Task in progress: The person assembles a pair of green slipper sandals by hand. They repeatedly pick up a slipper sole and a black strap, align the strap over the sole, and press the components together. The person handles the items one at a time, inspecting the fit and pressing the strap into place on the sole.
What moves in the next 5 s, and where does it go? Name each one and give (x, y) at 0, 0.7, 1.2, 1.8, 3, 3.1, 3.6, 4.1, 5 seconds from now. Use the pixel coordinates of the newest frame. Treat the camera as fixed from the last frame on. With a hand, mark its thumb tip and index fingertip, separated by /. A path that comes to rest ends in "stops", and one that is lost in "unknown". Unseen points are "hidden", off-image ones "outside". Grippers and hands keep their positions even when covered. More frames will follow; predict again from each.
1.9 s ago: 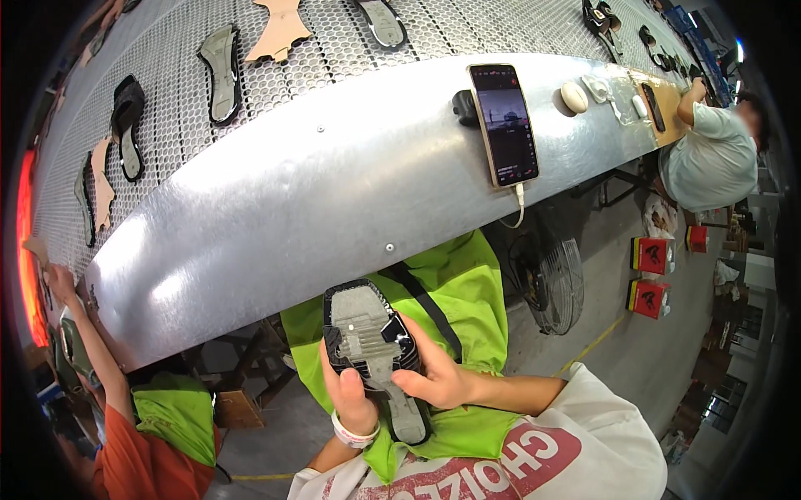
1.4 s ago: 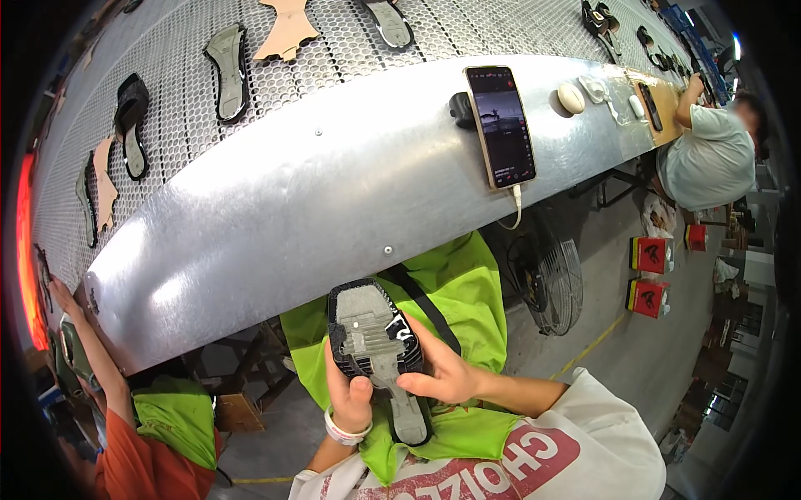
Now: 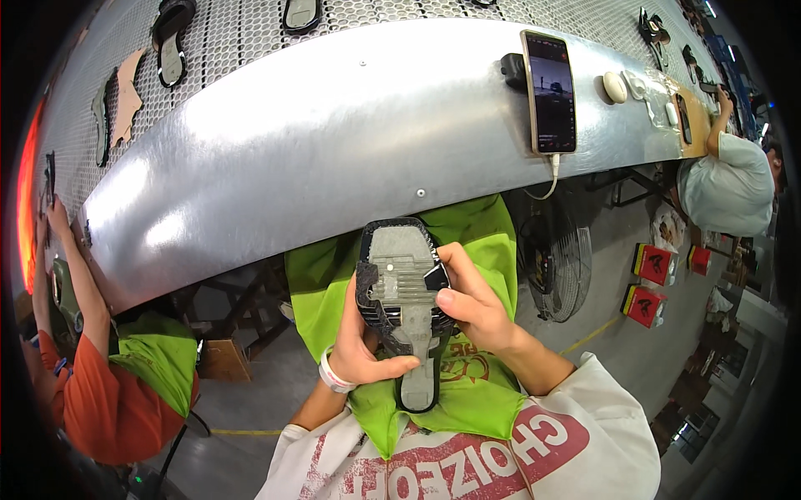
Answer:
green shoe last: hidden (367, 305) (276, 190) (233, 137) (185, 181) (185, 181) (175, 191) (318, 324) (301, 334)
black sandal with buckle: (404, 312) (359, 226) outside outside stops
black and grey sandal sole: (302, 14) (302, 14) (302, 14) outside (336, 249) (325, 249) (303, 214) (304, 227) (287, 260)
black buckle strap with tan lining: outside outside outside outside (78, 366) (76, 240) (98, 235) (219, 309) (225, 297)
left hand: (415, 366)/(379, 266) (410, 328)/(370, 256) (282, 268)/(230, 217) (239, 196)/(196, 167) (101, 322)/(76, 285) (133, 261)/(107, 231) (177, 256)/(154, 226) (270, 334)/(261, 312) (274, 319)/(266, 300)
right hand: (439, 295)/(421, 263) (424, 310)/(438, 268) outside outside (317, 255)/(299, 275) (307, 257)/(303, 239) (301, 239)/(299, 195) (331, 321)/(303, 305) (313, 335)/(291, 329)

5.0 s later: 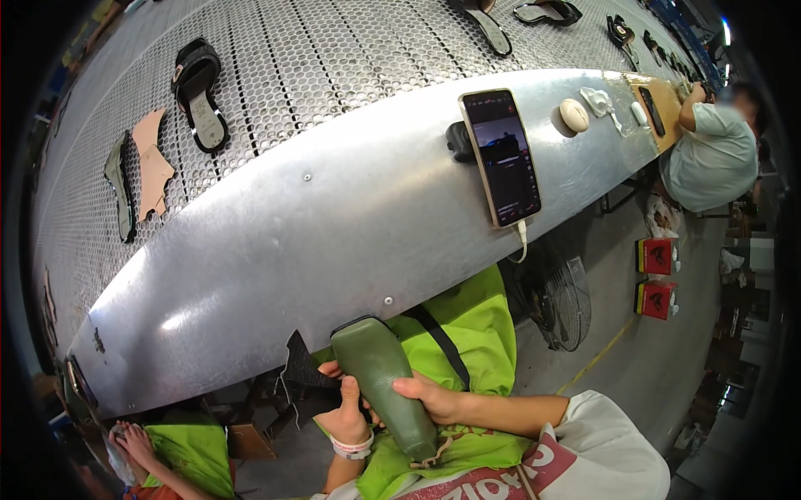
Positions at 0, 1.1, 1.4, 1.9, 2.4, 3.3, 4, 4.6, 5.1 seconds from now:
green shoe last: (384, 384) (372, 407) (344, 432) (344, 432) (344, 432) (329, 497) (311, 482) (332, 483) (326, 482)
black and grey sandal sole: (357, 321) (343, 337) (309, 362) (309, 362) (309, 362) (282, 458) (277, 430) (311, 430) (294, 433)
black buckle strap with tan lining: (302, 364) (318, 381) (345, 427) (365, 395) (355, 389) (331, 453) (329, 434) (342, 447) (344, 440)
left hand: (349, 376)/(335, 361) (331, 398)/(319, 381) (330, 441)/(320, 422) (308, 394)/(306, 391) (292, 380)/(306, 378) (268, 419)/(283, 418) (284, 400)/(295, 403) (303, 433)/(304, 430) (317, 439)/(311, 420)
right hand: (394, 382)/(362, 383) (376, 404)/(380, 346) (384, 430)/(378, 422) (384, 365)/(380, 358) (363, 350)/(355, 353) (322, 435)/(322, 429) (329, 435)/(332, 410) (323, 425)/(346, 399) (318, 423)/(331, 400)

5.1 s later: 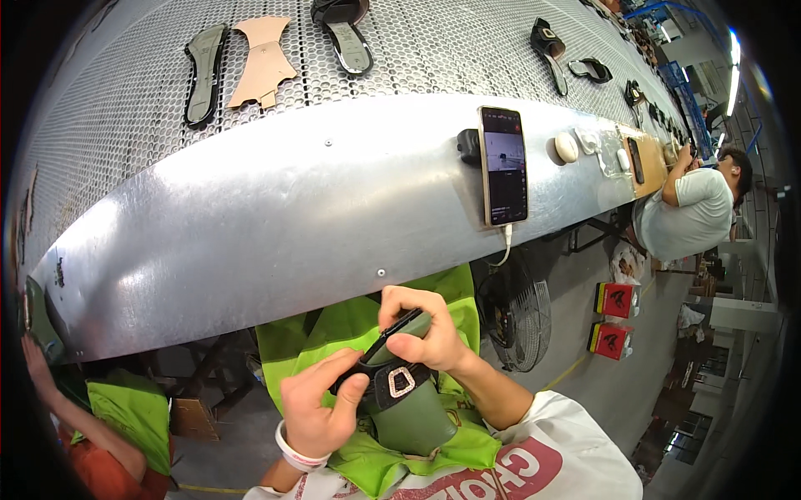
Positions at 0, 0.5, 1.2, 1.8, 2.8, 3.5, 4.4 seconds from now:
green shoe last: (411, 403) (403, 403) (430, 403) (403, 450) (336, 466) hidden hidden
black and grey sandal sole: (388, 339) (390, 334) (431, 331) (336, 359) (308, 425) (311, 415) (325, 415)
black buckle strap with tan lining: (386, 382) (386, 374) (406, 377) hidden (281, 440) (284, 404) (345, 381)
left hand: (365, 376)/(356, 358) (344, 407)/(350, 389) (390, 398)/(398, 387) (361, 437)/(358, 386) (309, 430)/(322, 374) (246, 383)/(290, 359) (268, 391)/(297, 365)
right hand: (382, 349)/(388, 331) (401, 344)/(379, 333) (446, 341)/(412, 335) (314, 384)/(319, 330) (335, 437)/(339, 413) (359, 371)/(327, 347) (345, 402)/(332, 354)

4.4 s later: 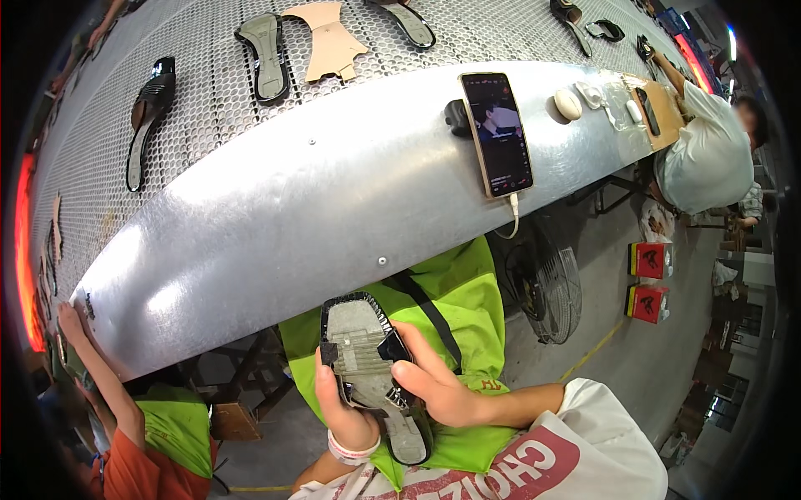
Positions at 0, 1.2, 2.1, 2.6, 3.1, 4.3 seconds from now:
green shoe last: hidden hidden hidden (323, 371) (284, 367) (202, 228)
black and grey sandal sole: (374, 375) (377, 381) (383, 381) (306, 305) (241, 40) (257, 34)
black buckle strap with tan lining: (392, 350) (399, 365) (409, 355) (279, 323) outside (257, 5)
black and grey sandal sole: (265, 59) (265, 59) (265, 59) (265, 59) (265, 59) outside
black buckle strap with tan lining: (329, 43) (329, 43) (329, 43) (329, 43) (329, 43) (396, 8)
left hand: (316, 368)/(343, 341) (370, 404)/(343, 345) (380, 433)/(390, 359) (340, 382)/(300, 320) (320, 403)/(281, 357) (210, 270)/(179, 254)
right hand: (393, 369)/(377, 325) (405, 420)/(392, 331) (409, 370)/(393, 338) (361, 393)/(376, 336) (287, 24)/(299, 64) outside

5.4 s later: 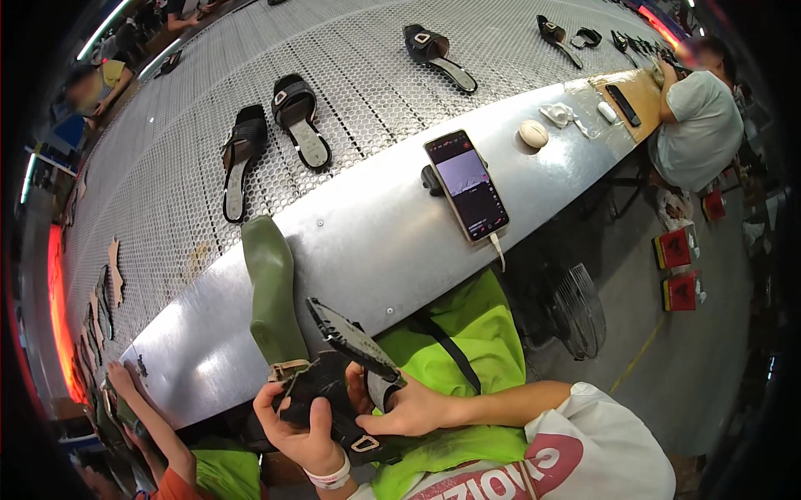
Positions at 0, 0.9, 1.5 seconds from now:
green shoe last: (273, 295) (273, 295) (372, 401)
black and grey sandal sole: (357, 344) (367, 331) (346, 343)
black buckle strap with tan lining: (335, 406) (249, 323) (318, 419)
left hand: (326, 404)/(287, 381) (270, 339)/(242, 320) (337, 417)/(327, 404)
right hand: (360, 420)/(337, 374) (357, 369)/(359, 316) (377, 406)/(357, 389)

